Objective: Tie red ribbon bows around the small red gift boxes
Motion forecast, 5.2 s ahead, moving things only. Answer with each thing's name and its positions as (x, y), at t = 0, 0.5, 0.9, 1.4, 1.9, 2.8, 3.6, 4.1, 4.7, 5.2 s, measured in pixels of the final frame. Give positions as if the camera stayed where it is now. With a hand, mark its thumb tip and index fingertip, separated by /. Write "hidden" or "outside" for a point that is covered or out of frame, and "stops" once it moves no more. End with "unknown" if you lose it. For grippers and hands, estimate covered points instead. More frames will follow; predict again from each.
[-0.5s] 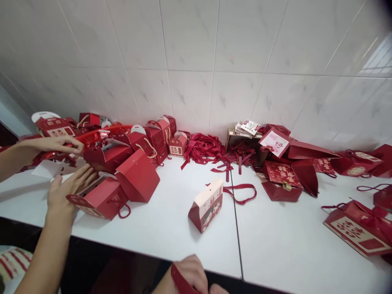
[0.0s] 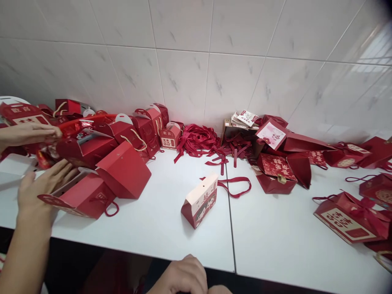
cream and red gift box with cartoon couple: (200, 203) (200, 203) (211, 213) (210, 215) (211, 222) (208, 238) (206, 242) (197, 232) (203, 245) (204, 257)
short dark red handle strap: (180, 265) (188, 248) (192, 237) (189, 244) (189, 237) (188, 259) (194, 257) (188, 253) (192, 243) (187, 240)
left hand: outside (196, 214)/(170, 185) (201, 207)/(201, 196) (203, 207)/(206, 205) (207, 226)/(200, 200) (191, 247)/(202, 239) (196, 254)/(207, 249) (195, 244)/(200, 246) (201, 247)/(200, 238) (198, 248)/(187, 228)

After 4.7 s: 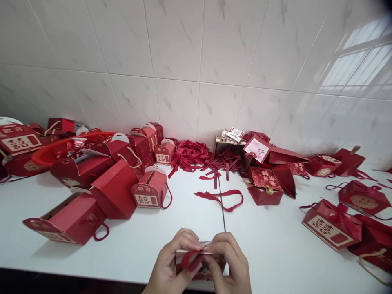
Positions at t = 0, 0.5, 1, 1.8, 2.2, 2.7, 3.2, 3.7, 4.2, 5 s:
cream and red gift box with cartoon couple: (201, 261) (205, 274) (259, 229) (325, 174) stops
small red gift box with red cord handles: (151, 189) (151, 189) (151, 189) (182, 218) (184, 225) (187, 211) (184, 212) stops
red satin ribbon: (224, 198) (224, 198) (224, 198) (224, 198) (224, 193) (222, 191) (222, 211) (220, 211) (217, 209) (218, 205)
left hand: (199, 263)/(198, 253) (196, 263)/(185, 244) (149, 205)/(126, 190) (176, 232)/(162, 204) (174, 237)/(163, 210) (195, 231)/(195, 204) (195, 223)/(201, 205) (195, 224)/(201, 206) (195, 226)/(200, 208) (194, 208)/(198, 205)
right hand: (212, 256)/(207, 257) (222, 268)/(217, 256) unknown

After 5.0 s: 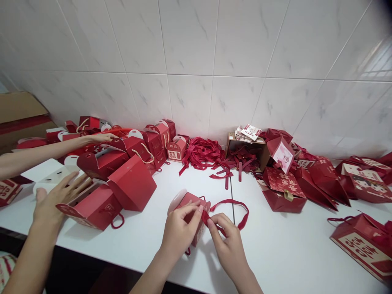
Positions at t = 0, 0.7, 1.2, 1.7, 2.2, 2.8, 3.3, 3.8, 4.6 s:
small red gift box with red cord handles: (190, 215) (194, 217) (196, 219) (192, 219) (195, 221) (201, 236) (202, 236) (205, 232) (207, 230)
red satin ribbon: (227, 212) (232, 213) (238, 213) (233, 228) (246, 246) (192, 210) (188, 214) (206, 226) (210, 223)
left hand: (202, 208)/(205, 205) (199, 205)/(203, 207) (199, 205)/(204, 205) (186, 200)/(176, 190) (193, 206)/(181, 193) (189, 212)/(188, 205) (189, 217)/(188, 207) (178, 211)/(179, 218) unknown
right hand: (210, 221)/(207, 231) (211, 221)/(208, 231) (211, 216)/(209, 201) (248, 224)/(238, 224) (327, 252)/(311, 259) (199, 207)/(206, 221) (195, 213)/(203, 226) (227, 209)/(228, 198) (231, 225)/(235, 231)

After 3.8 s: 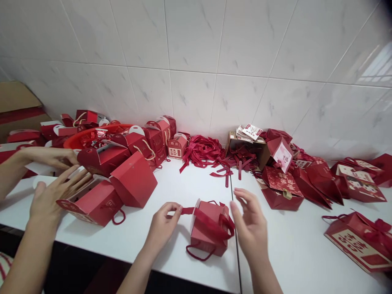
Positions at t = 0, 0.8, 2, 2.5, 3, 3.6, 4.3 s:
red satin ribbon: (211, 222) (213, 219) (213, 214) (215, 212) (235, 216) (224, 170) (212, 190)
right hand: (232, 206)/(232, 196) (233, 221)/(237, 227) (241, 227)/(231, 233) (272, 198)/(268, 191) (259, 172)/(252, 171) (232, 180)/(229, 176) (230, 191)/(216, 192)

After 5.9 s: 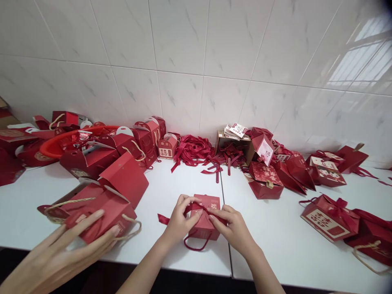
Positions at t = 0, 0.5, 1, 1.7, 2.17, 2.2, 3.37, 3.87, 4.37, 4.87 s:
small red gift box with red cord handles: (204, 217) (204, 218) (207, 225) (209, 230) (208, 226) (207, 226) (215, 214) (295, 152) (298, 163) (298, 163)
red satin ribbon: (202, 208) (204, 211) (209, 216) (212, 217) (208, 217) (208, 217) (216, 205) (295, 144) (299, 157) (299, 157)
small red gift box with gold rope handles: (101, 216) (101, 216) (101, 216) (101, 216) (101, 216) (101, 216) (101, 216) (131, 218) (152, 219) (192, 214)
left hand: (200, 209)/(202, 204) (191, 203)/(191, 205) (200, 211)/(204, 222) (207, 220)/(218, 223) (193, 210)/(195, 217) (194, 210)/(196, 217) (174, 206)/(169, 194) unknown
right hand: (211, 216)/(206, 209) (220, 210)/(218, 212) (227, 211)/(224, 221) (217, 224)/(215, 224) (226, 220)/(229, 220) (227, 219)/(229, 219) (223, 237)/(228, 200) (322, 160)/(347, 154) (225, 213)/(223, 198) (210, 224)/(206, 203)

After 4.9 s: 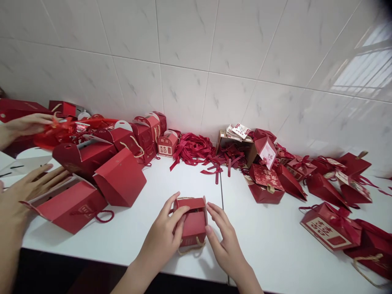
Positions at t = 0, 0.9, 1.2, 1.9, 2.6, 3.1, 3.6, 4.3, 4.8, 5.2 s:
red satin ribbon: hidden (207, 173) (206, 176) (328, 175) (228, 235) (230, 240) (229, 243) (247, 233) (211, 212) (186, 204)
left hand: (182, 217)/(190, 208) (187, 212)/(196, 199) (186, 211)/(197, 209) (207, 230)/(209, 208) (203, 224)/(209, 203) (203, 224)/(209, 203) (204, 224)/(209, 202) (195, 198)/(194, 187) (192, 200)/(193, 187) (183, 205)/(181, 194)
right hand: (209, 229)/(206, 207) (213, 168)/(211, 167) (201, 176)/(203, 173) (335, 179)/(333, 178) (214, 206)/(217, 219) (213, 208)/(217, 221) (212, 205)/(210, 206) (300, 251)/(289, 253) (217, 192)/(213, 199) (188, 203)/(189, 209)

